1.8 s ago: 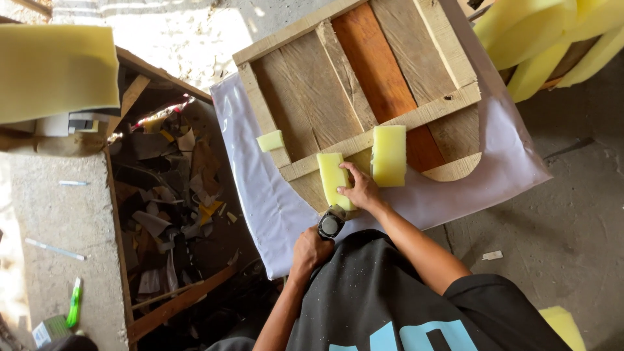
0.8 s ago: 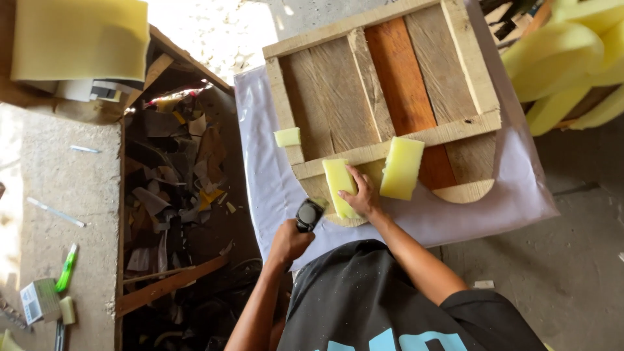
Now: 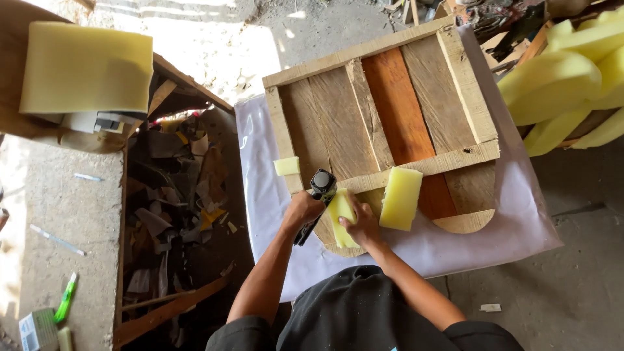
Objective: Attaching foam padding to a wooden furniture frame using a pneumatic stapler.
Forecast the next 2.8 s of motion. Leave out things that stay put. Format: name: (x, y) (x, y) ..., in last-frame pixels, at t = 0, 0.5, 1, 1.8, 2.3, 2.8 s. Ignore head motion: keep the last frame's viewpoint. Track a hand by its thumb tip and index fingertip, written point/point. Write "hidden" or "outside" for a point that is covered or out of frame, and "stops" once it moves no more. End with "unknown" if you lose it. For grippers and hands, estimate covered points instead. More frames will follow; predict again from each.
black pneumatic stapler: (317, 199) (331, 192) (302, 225) (293, 252) (290, 255) (288, 226)
left hand: (316, 210)/(315, 214) (332, 202)/(325, 210) (307, 245)/(300, 236) (307, 270)/(290, 243) (301, 282)/(288, 247) (293, 248)/(294, 243)
right hand: (341, 222)/(348, 192) (344, 218)/(359, 194) (341, 215)/(346, 187) (329, 202)/(335, 182) (328, 202)/(335, 183) (331, 211)/(344, 195)

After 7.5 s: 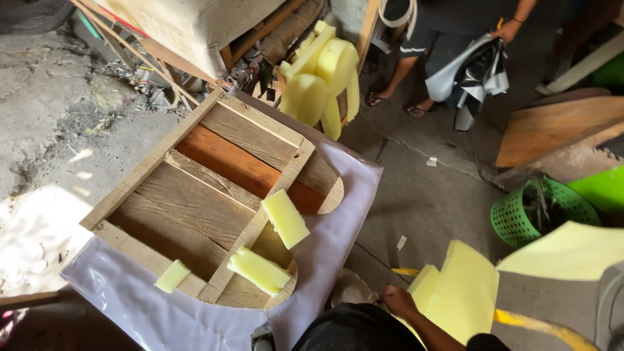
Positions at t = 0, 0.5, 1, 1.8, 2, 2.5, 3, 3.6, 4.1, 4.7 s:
black pneumatic stapler: hidden hidden (283, 338) (288, 338) (306, 320) (344, 225) (348, 203) (345, 199) (344, 201) (341, 196)
small yellow foam block: (286, 218) (286, 218) (290, 218) (314, 182) stops
right hand: (379, 295)/(384, 301) (302, 214)/(308, 190) (294, 240)/(294, 193) (322, 197)/(302, 167) (321, 196)/(304, 166) (326, 187)/(306, 165) (324, 194)/(307, 167) (320, 186)/(306, 171) (319, 180)/(308, 175) (319, 176)/(308, 168)

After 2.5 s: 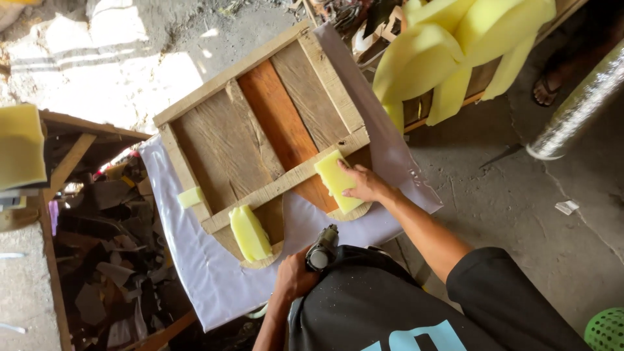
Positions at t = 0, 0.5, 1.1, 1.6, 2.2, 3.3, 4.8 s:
black pneumatic stapler: (322, 250) (341, 231) (344, 224) (343, 224) (350, 215) (308, 183) (298, 266)
left hand: (322, 268)/(322, 249) (347, 247)/(334, 244) (347, 237)/(339, 234) (337, 242)/(336, 242) (347, 236)/(340, 233) (313, 188)/(313, 194) (304, 279)/(300, 279)
right hand: (343, 194)/(339, 158) (340, 198)/(341, 159) (342, 187)/(340, 162) (345, 181)/(340, 166) (344, 178)/(340, 162) (334, 180)/(338, 161) (342, 188)/(359, 188)

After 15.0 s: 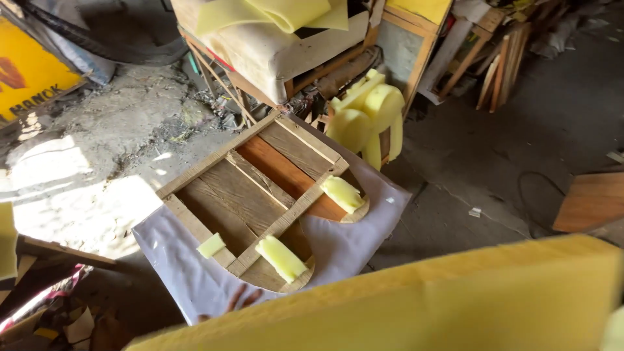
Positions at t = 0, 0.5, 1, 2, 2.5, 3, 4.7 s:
long yellow foam sheet: hidden (394, 270) (339, 225) (324, 223) (317, 206) (340, 98) (298, 238)

